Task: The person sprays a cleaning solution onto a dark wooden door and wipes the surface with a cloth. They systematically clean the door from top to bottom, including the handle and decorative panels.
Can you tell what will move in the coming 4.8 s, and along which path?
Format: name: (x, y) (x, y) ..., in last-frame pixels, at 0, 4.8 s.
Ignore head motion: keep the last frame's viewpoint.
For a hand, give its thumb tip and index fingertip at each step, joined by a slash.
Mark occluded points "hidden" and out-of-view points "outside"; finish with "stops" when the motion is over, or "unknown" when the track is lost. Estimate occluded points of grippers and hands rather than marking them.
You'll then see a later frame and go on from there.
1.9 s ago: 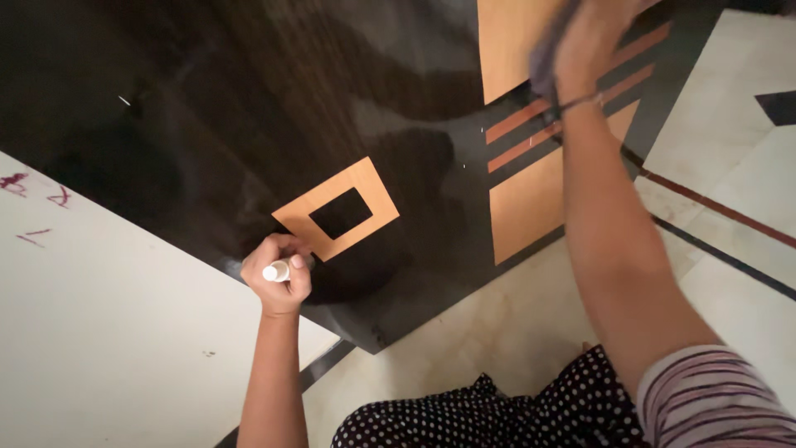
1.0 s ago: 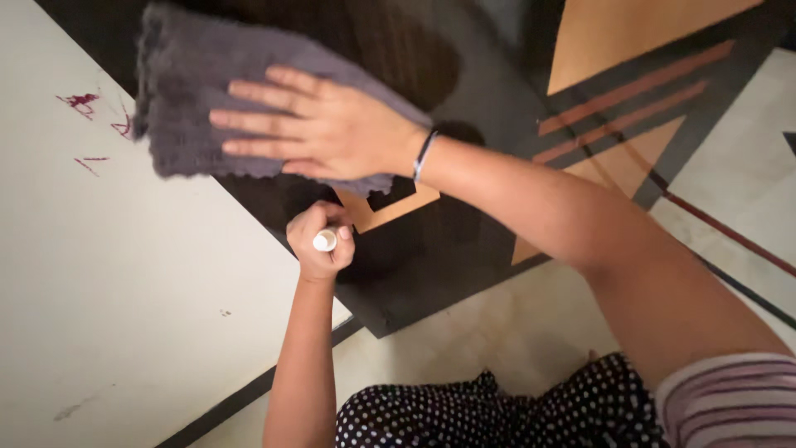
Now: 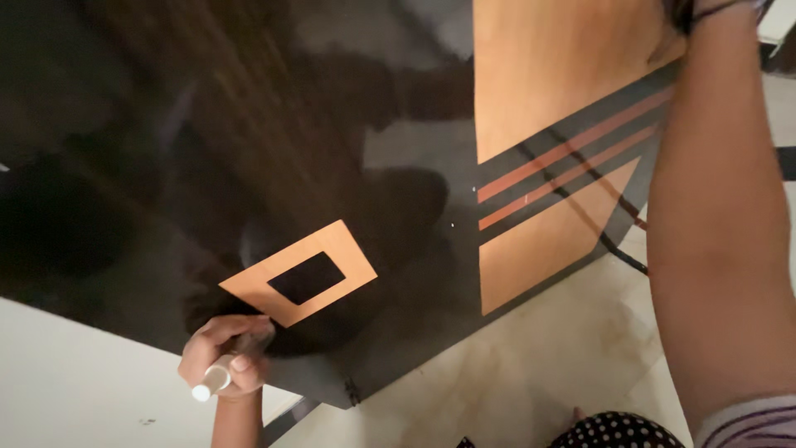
small clear spray bottle with white nozzle: (221, 373) (333, 331)
left hand: (240, 350)/(242, 322) (346, 317)/(350, 299)

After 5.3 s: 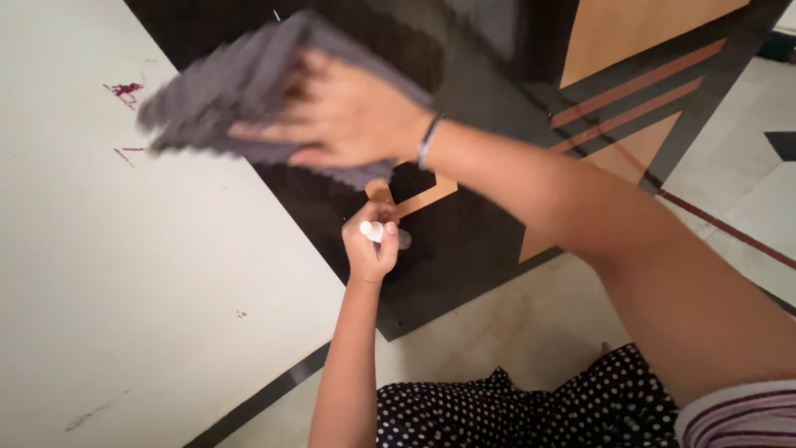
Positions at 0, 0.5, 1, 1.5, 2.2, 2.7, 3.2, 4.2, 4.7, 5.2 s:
purple-grey cleaning cloth: (267, 93) (580, 51) (486, 66) (474, 108) (659, 103) (426, 177) (498, 232) (492, 243) stops
small clear spray bottle with white nozzle: (381, 233) (380, 226) (398, 220) (375, 231) (387, 252) (361, 237) (342, 262) (342, 257) (357, 274) (365, 274)
left hand: (396, 216)/(392, 214) (392, 207)/(390, 206) (415, 204)/(407, 203) (393, 215)/(383, 215) (406, 234)/(391, 233) (375, 224)/(371, 228) (301, 243)/(353, 257) (312, 229)/(350, 256) (314, 246)/(362, 252) (321, 251)/(369, 259)
right hand: (293, 166)/(237, 129) (627, 4)/outside (459, 88)/(478, 46) (455, 145)/(454, 106) (653, 89)/(697, 71) (431, 201)/(424, 192) (495, 244)/(488, 222) (490, 257)/(481, 237) stops

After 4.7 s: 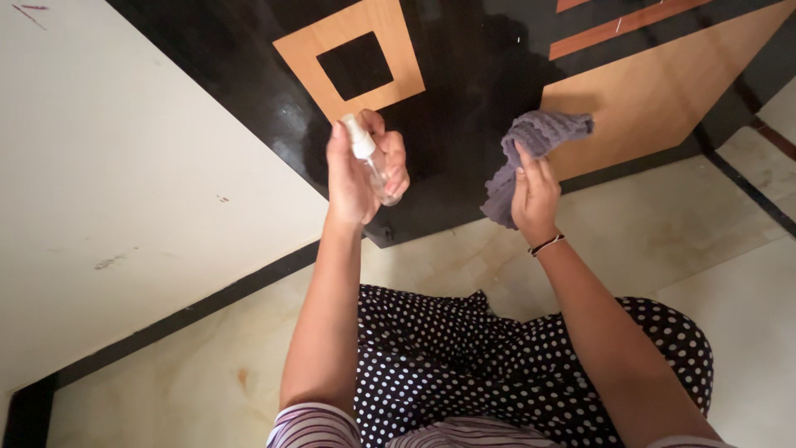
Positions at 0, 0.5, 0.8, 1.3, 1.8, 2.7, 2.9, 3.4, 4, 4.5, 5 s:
purple-grey cleaning cloth: (529, 149) (531, 149) (533, 149) (533, 149) (529, 147) (534, 150) (545, 146) (530, 131) (567, 136) (639, 119) (426, 137)
small clear spray bottle with white nozzle: (371, 158) (378, 159) (361, 154) (344, 138) (357, 143) (367, 155) (435, 126) (630, 43) (513, 146) (385, 217) (385, 227)
left hand: (327, 120)/(379, 136) (334, 127)/(385, 145) (322, 113)/(367, 152) (305, 87)/(344, 131) (320, 100)/(360, 139) (341, 118)/(369, 155) (450, 135)/(462, 173) (666, 13)/(635, 42) (537, 124)/(516, 145) (404, 214)/(399, 211) (398, 221)/(398, 222)
right hand: (523, 168)/(519, 143) (525, 169)/(521, 144) (526, 169)/(522, 143) (525, 169)/(521, 144) (521, 168)/(517, 144) (524, 172)/(520, 148) (535, 171)/(532, 148) (520, 174)/(528, 159) (558, 155)/(561, 136) (655, 106)/(679, 80) unknown

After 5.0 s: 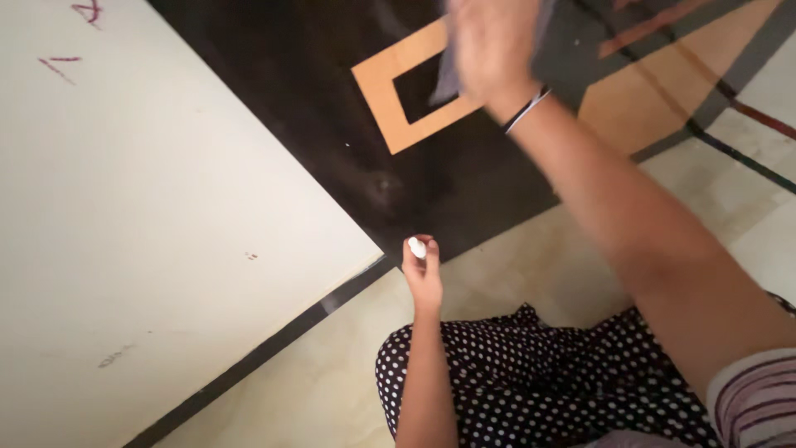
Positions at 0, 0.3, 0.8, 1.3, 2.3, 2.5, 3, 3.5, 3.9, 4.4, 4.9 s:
purple-grey cleaning cloth: (460, 149) (349, 172) (419, 160) (413, 60) (398, 137) (475, 42) (713, 12) (661, 24) (393, 172) (639, 64) (795, 48)
small clear spray bottle with white nozzle: (418, 250) (392, 255) (418, 256) (415, 262) (419, 261) (417, 262) (423, 252) (436, 247) (418, 265) (420, 272) (419, 273)
left hand: (432, 242)/(430, 242) (402, 246)/(401, 245) (426, 246)/(427, 246) (426, 249)/(426, 250) (429, 248)/(430, 250) (429, 250)/(430, 250) (435, 240)/(436, 242) (446, 234)/(447, 239) (428, 254)/(430, 258) (432, 263)/(433, 266) (429, 266)/(429, 264)

